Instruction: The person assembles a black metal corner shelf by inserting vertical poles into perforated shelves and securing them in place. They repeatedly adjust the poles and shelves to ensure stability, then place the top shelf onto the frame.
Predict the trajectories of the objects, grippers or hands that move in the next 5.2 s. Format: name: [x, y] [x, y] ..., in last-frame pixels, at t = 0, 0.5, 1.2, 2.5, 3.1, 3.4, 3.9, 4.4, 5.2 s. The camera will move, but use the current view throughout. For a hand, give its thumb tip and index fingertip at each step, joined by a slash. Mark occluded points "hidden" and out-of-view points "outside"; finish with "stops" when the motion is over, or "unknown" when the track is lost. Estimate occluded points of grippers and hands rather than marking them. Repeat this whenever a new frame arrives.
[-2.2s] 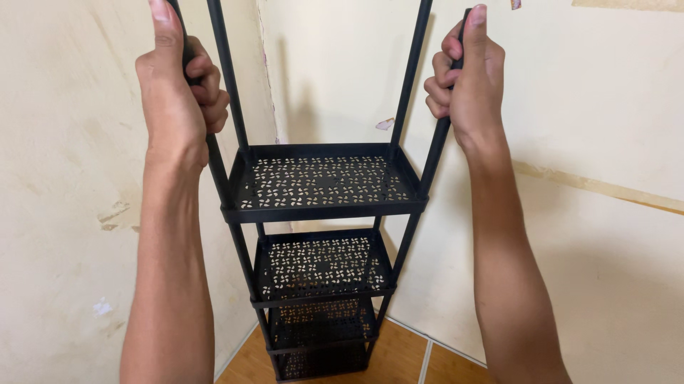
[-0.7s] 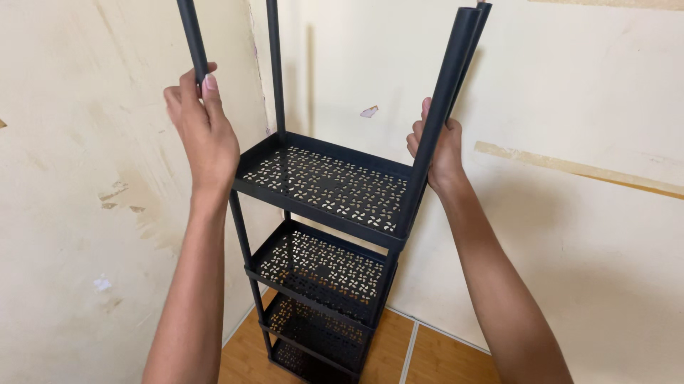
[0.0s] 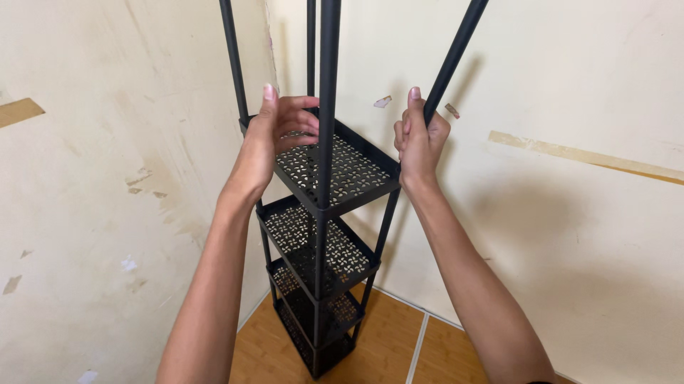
black tiered shelf rack with poles: [318, 229] [316, 221] [327, 211] [324, 212] [327, 207] [326, 205] [325, 203] [329, 204] [326, 210]
left hand: [263, 85]/[318, 106] [283, 109]/[300, 110] [291, 77]/[304, 123] outside/[277, 41] [280, 26]/[295, 67] [271, 17]/[278, 63] [261, 1]/[272, 51] outside/[281, 61] [288, 58]/[275, 50]
right hand: [418, 89]/[415, 130] [385, 92]/[375, 124] [405, 72]/[391, 108] outside/[408, 25] [415, 17]/[410, 56] [414, 22]/[414, 61] [429, 7]/[419, 21] [429, 7]/[412, 14] [423, 20]/[418, 6]

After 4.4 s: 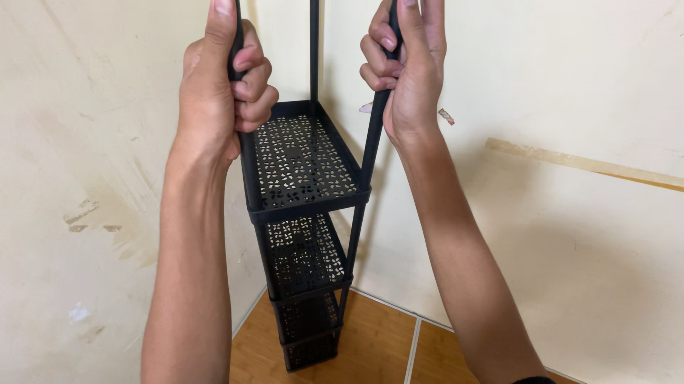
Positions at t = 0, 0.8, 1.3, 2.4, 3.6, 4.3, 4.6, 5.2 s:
black tiered shelf rack with poles: [303, 240] [303, 243] [311, 241] [296, 245] [299, 226] [284, 207] [283, 209] [291, 212]
left hand: outside/[232, 73] [239, 68]/[226, 57] [238, 121]/[260, 136] [172, 108]/[208, 157] [135, 70]/[212, 97] [170, 75]/[194, 106] [183, 82]/[167, 64] [315, 139]/[302, 111]
right hand: outside/[391, 7] [404, 14]/outside [386, 90]/[375, 71] [366, 92]/[326, 129] [460, 79]/[431, 109] [427, 93]/[398, 111] [430, 89]/[405, 113] [414, 94]/[396, 87]

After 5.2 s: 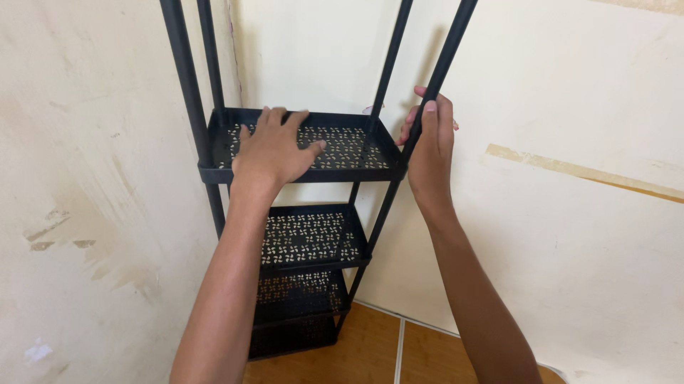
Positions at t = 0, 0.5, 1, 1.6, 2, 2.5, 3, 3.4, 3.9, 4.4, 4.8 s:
black tiered shelf rack with poles: [299, 223] [298, 225] [299, 223] [309, 255] [309, 257] [305, 253] [310, 252] [312, 257] [318, 265] [321, 273] [314, 263]
left hand: [323, 145]/[304, 115] [329, 152]/[308, 145] [327, 159]/[306, 150] [325, 155]/[305, 137] [322, 164]/[311, 139] [318, 161]/[310, 135] [282, 93]/[285, 65] [167, 81]/[176, 76] [133, 65]/[169, 142] [115, 71]/[160, 150] [199, 102]/[185, 98]
right hand: [437, 101]/[414, 94] [460, 73]/[434, 115] [473, 76]/[442, 124] [453, 46]/[439, 33] [406, 44]/[410, 79] [425, 46]/[399, 65] [472, 83]/[430, 80] [468, 86]/[435, 69] [470, 82]/[437, 124] [482, 77]/[450, 125] [469, 79]/[439, 122]

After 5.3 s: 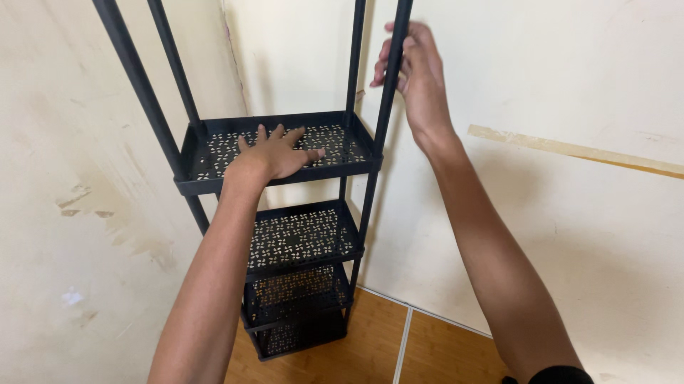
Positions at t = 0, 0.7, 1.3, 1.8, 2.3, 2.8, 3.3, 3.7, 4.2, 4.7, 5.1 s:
black tiered shelf rack with poles: [293, 224] [296, 223] [292, 219] [293, 226] [292, 226] [293, 226] [291, 234] [280, 236] [266, 244] [244, 232] [241, 227]
left hand: [325, 152]/[303, 126] [325, 154]/[302, 133] [264, 98]/[260, 75] [181, 148]/[184, 125] [182, 157]/[183, 132] [179, 155]/[166, 126] [197, 164]/[182, 139] [223, 183]/[224, 164] [168, 75]/[188, 81] [128, 61]/[152, 112] [151, 67]/[175, 101]
right hand: [410, 32]/[384, 45] outside/[407, 16] outside [279, 183]/[274, 162] [282, 177]/[283, 170] [281, 177]/[285, 173] [274, 154]/[284, 157] [180, 125]/[185, 98] [225, 121]/[220, 126] [270, 101]/[263, 137] [273, 89]/[269, 114]

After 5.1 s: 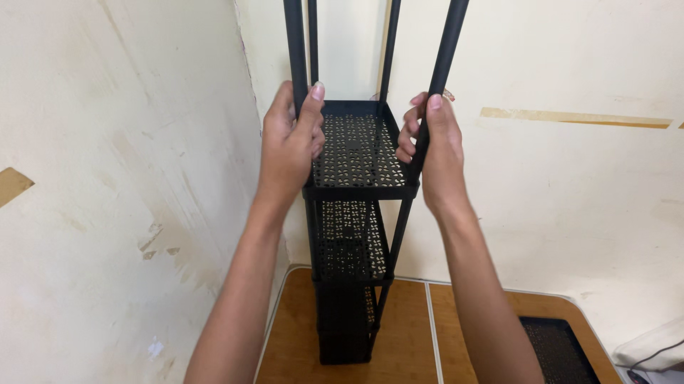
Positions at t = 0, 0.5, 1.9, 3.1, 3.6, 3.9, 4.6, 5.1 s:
black tiered shelf rack with poles: [349, 223] [366, 225] [387, 219] [382, 212] [381, 210] [376, 207] [390, 197] [396, 190]
left hand: [318, 84]/[325, 113] [321, 78]/[317, 124] [343, 72]/[338, 98] [304, 70]/[314, 114] [274, 63]/[237, 49] [290, 38]/[291, 69] [294, 0]/[297, 36] outside
right hand: [444, 92]/[417, 114] [469, 87]/[424, 118] [508, 55]/[481, 71] [509, 58]/[487, 101] [449, 44]/[441, 30] [432, 26]/[425, 53] outside/[440, 3] outside

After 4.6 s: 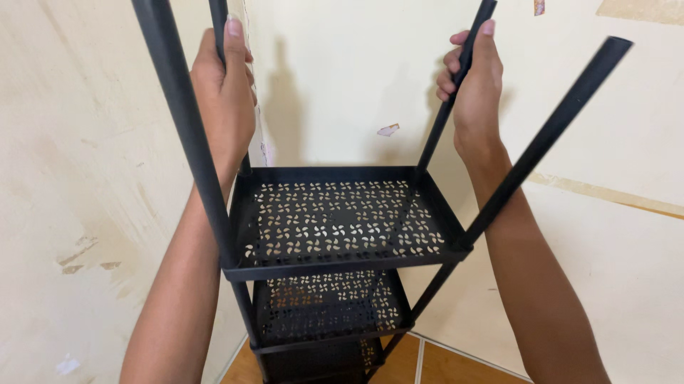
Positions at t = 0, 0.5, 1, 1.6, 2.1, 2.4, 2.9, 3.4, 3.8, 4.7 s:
black tiered shelf rack with poles: [329, 286] [328, 285] [329, 283] [329, 281] [326, 277] [327, 275] [327, 275] [334, 267] stops
left hand: [229, 28]/[240, 70] [213, 5]/[232, 14] outside/[239, 36] [196, 126]/[228, 113] [192, 136]/[217, 198] [166, 138]/[196, 194] [153, 125]/[185, 190] [208, 148]/[220, 143] [357, 202]/[349, 189] [596, 355]/[611, 346]
right hand: [490, 32]/[451, 54] [497, 19]/[458, 32] [500, 14]/[452, 24] [526, 148]/[499, 111] [519, 149]/[475, 172] [536, 144]/[492, 182] [537, 145]/[497, 183] [519, 167]/[495, 129] [540, 218]/[543, 174] outside

